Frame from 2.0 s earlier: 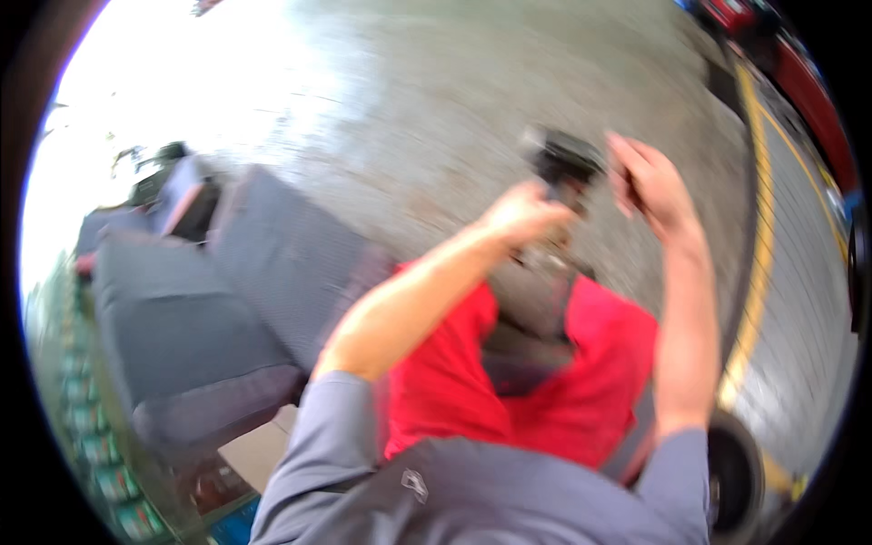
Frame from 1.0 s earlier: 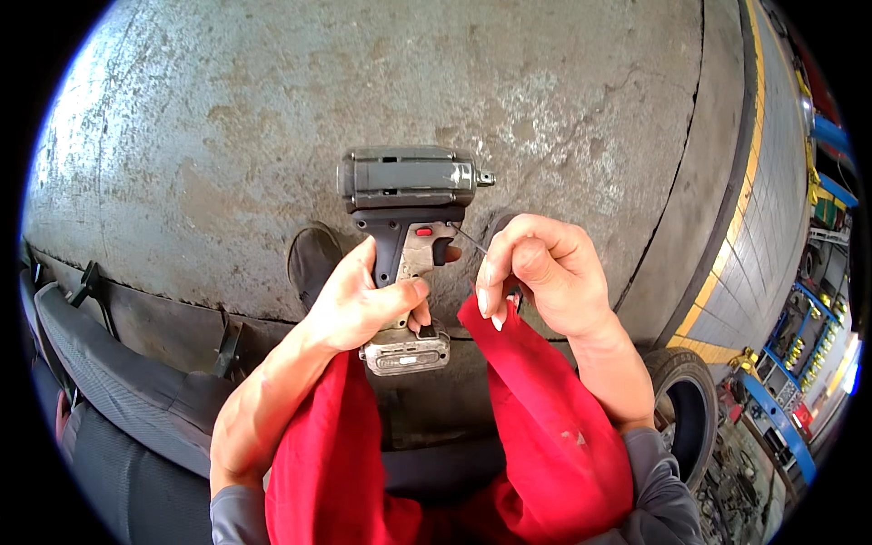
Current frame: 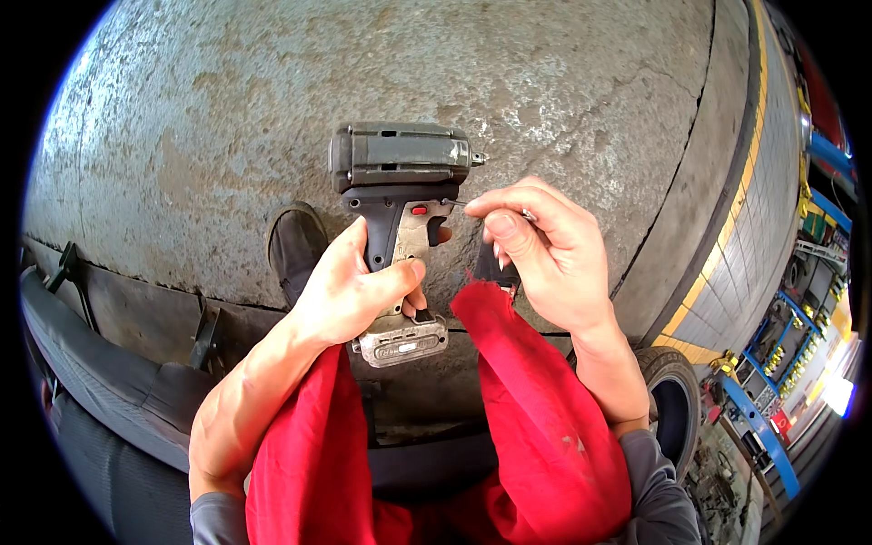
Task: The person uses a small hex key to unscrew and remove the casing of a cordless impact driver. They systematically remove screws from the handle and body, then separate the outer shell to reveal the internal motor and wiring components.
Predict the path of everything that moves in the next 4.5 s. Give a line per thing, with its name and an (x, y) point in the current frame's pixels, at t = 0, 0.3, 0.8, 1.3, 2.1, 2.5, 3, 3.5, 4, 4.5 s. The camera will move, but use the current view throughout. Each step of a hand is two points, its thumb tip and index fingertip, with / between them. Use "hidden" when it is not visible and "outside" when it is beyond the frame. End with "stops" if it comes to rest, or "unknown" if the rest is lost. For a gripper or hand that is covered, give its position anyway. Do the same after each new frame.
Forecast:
cordless impact driver: (401, 211) (391, 206) (385, 204) (363, 194) (391, 211) (396, 217) (392, 218) (395, 224) stops
small metal hex key: (480, 208) (493, 192) (457, 181) (456, 192) (454, 214) (437, 213) (457, 234) (457, 227) (412, 207) (421, 211)
left hand: (421, 265)/(424, 229) (412, 255)/(417, 214) (413, 255)/(407, 225) (387, 234)/(392, 203) (418, 264)/(414, 240) (425, 269)/(419, 245) (426, 273)/(420, 251) (424, 283)/(415, 266) stops
right hand: (487, 219)/(478, 210) (499, 189)/(478, 181) (431, 203)/(446, 190) (472, 146)/(472, 151) (476, 209)/(447, 201) (445, 217)/(433, 201) (422, 245)/(422, 211) (430, 242)/(427, 219) (438, 189)/(421, 217) (476, 175)/(445, 219)

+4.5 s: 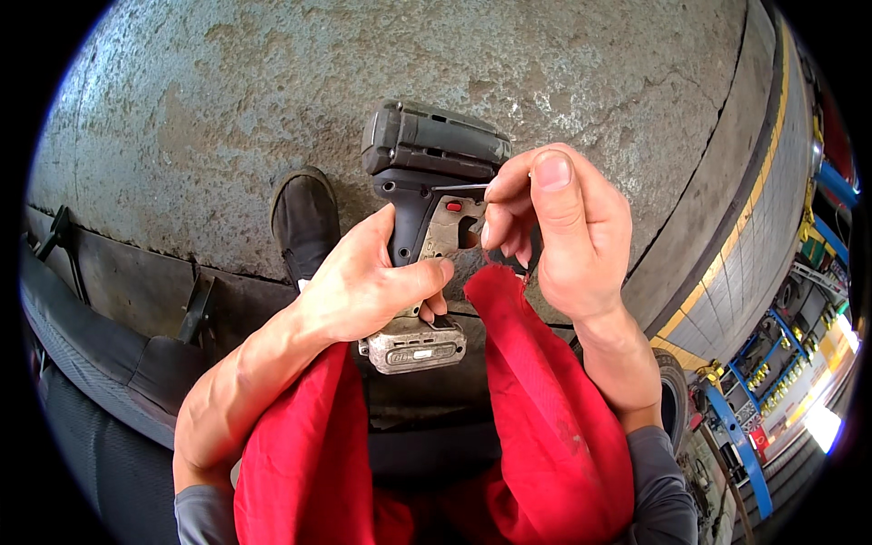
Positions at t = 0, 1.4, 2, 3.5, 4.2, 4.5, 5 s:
cordless impact driver: (428, 204) (418, 200) (414, 201) (402, 195) (394, 183) (398, 181) (416, 193)
small metal hex key: (470, 187) (453, 203) (446, 200) (464, 219) (535, 135) (552, 151) (545, 188)
left hand: (453, 264)/(441, 243) (456, 240)/(440, 241) (443, 256)/(431, 239) (428, 247)/(413, 231) (419, 225)/(418, 199) (423, 232)/(425, 192) (437, 268)/(446, 207)
right hand: (540, 155)/(492, 199) (527, 194)/(465, 211) (495, 216)/(460, 220) (419, 204)/(434, 197) (508, 129)/(503, 125) (518, 152)/(509, 141) (502, 195)/(490, 172)

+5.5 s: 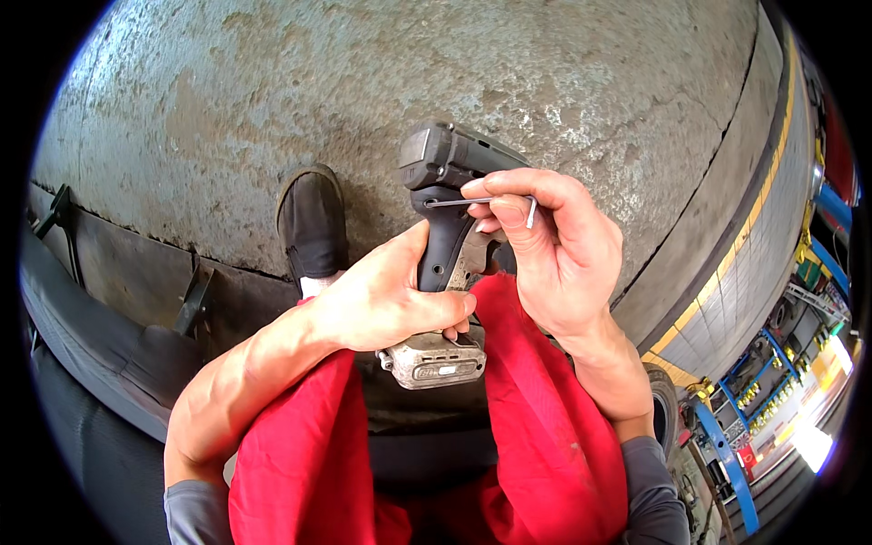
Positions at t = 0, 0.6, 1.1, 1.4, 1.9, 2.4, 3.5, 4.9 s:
cordless impact driver: (454, 218) (450, 225) (453, 226) (444, 221) (437, 213) (439, 217) (432, 213) (401, 161)
small metal hex key: (482, 200) (458, 208) (463, 203) (442, 203) (455, 194) (458, 209) (449, 206) (435, 166)
left hand: (469, 304)/(466, 258) (458, 304)/(463, 260) (463, 297)/(463, 262) (457, 294)/(456, 265) (455, 284)/(470, 243) (446, 288)/(453, 246) (439, 280)/(441, 243) (402, 212)/(375, 164)
right hand: (487, 202)/(494, 185) (475, 219)/(472, 200) (498, 202)/(488, 207) (493, 217)/(458, 200) (531, 196)/(466, 177) (517, 163)/(490, 222) (497, 182)/(478, 218) (456, 175)/(461, 172)

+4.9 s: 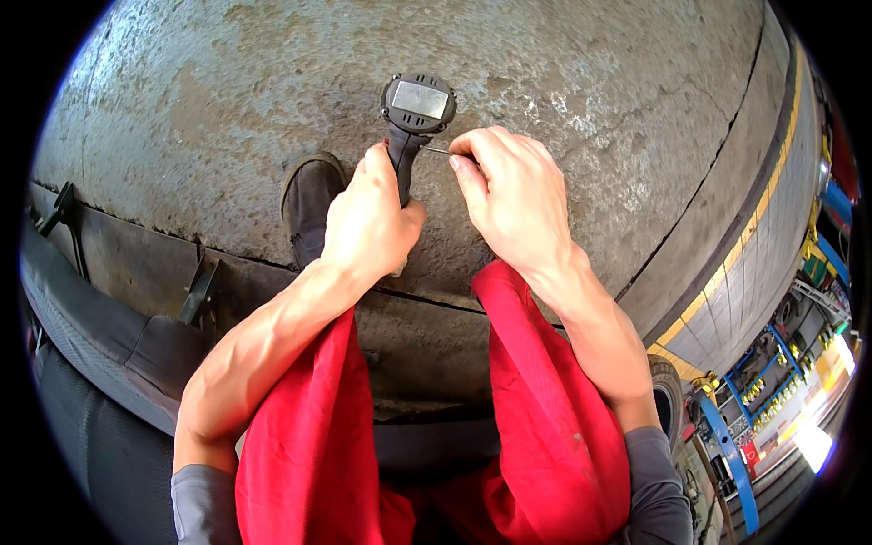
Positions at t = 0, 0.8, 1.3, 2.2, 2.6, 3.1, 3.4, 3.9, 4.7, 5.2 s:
cordless impact driver: (406, 147) (394, 128) (403, 128) (437, 146) (442, 149) (440, 152) (437, 151) (440, 152) (442, 146) (415, 135)
small metal hex key: (440, 151) (517, 120) (512, 159) (504, 219) (509, 221) (461, 214) (460, 210) (462, 210) (458, 209) (528, 178)
left hand: (407, 198)/(380, 151) (418, 173)/(393, 135) (421, 181)/(382, 118) (437, 237)/(435, 162) (441, 241)/(433, 161) (447, 240)/(439, 158) (443, 243)/(438, 168) (436, 243)/(431, 175) (439, 237)/(425, 158) (432, 226)/(432, 148)
right hand: (461, 160)/(466, 157) (508, 131)/(500, 135) (494, 155)/(476, 132) (461, 220)/(455, 188) (459, 237)/(448, 196) (515, 236)/(459, 213) (517, 219)/(465, 210) (511, 215)/(469, 206) (494, 252)/(475, 225) (608, 189)/(523, 173)

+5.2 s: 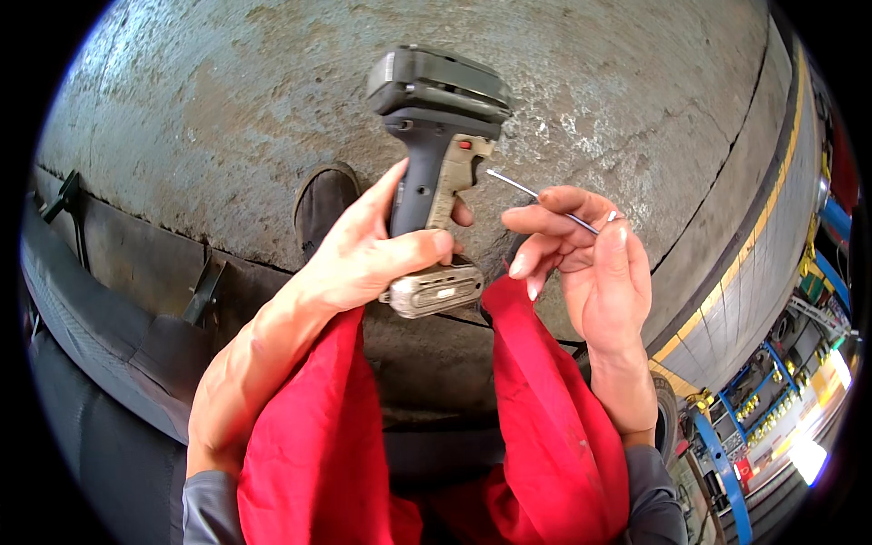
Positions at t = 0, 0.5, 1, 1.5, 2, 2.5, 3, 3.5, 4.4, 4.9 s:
cordless impact driver: (439, 154) (420, 159) (392, 161) (400, 154) (411, 153) (425, 158) (433, 168) (419, 156) (437, 133) (426, 111)
small metal hex key: (546, 202) (527, 241) (507, 247) (493, 265) (452, 263) (450, 263) (457, 268) (445, 254) hidden hidden
left hand: (453, 242)/(453, 166) (389, 254)/(435, 223) (326, 151)/(442, 169) (342, 145)/(431, 209) (348, 145)/(442, 197) (373, 154)/(441, 197) (384, 154)/(451, 209) (374, 148)/(436, 192) (410, 141)/(451, 158) (392, 119)/(441, 145)
right hand: (619, 215)/(541, 196) (613, 246)/(538, 243) (578, 243)/(519, 242) (597, 277)/(513, 270) (509, 281)/(473, 274) (490, 277)/(461, 275) (479, 295)/(470, 296) (497, 280)/(456, 264) (512, 224)/(488, 235) (504, 222)/(478, 228)

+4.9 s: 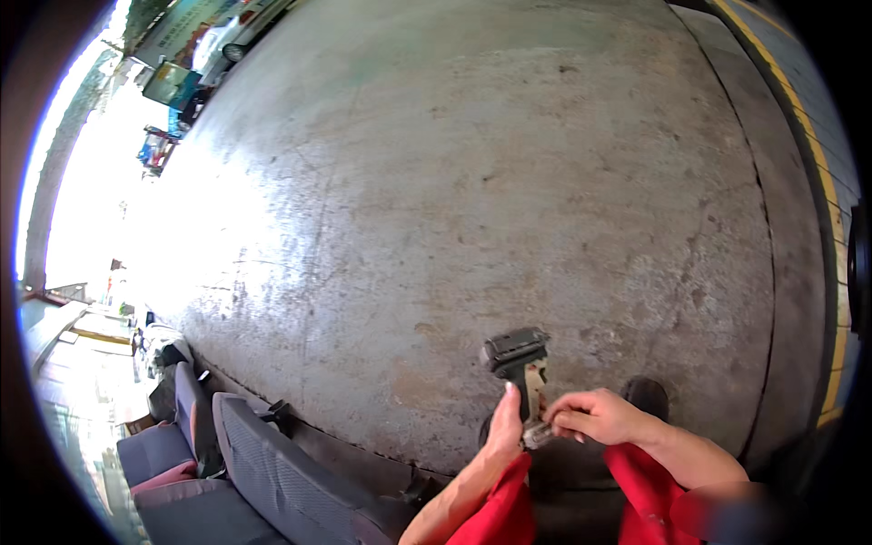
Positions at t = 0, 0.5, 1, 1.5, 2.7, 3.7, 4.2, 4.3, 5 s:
small metal hex key: hidden (580, 407) (557, 404) (580, 378) (530, 424) stops
left hand: (507, 384)/(539, 387) (512, 381)/(536, 387) (514, 381)/(534, 386) (513, 382)/(528, 387) (504, 395)/(534, 399) (503, 393)/(534, 400) (524, 398)/(539, 398) stops
right hand: (557, 415)/(550, 423) (564, 409)/(557, 413) (570, 394)/(570, 414) (577, 401)/(572, 397) (550, 420)/(541, 428) (557, 421)/(536, 421) (555, 421)/(537, 438) (552, 420)/(546, 444) (552, 412)/(541, 433)

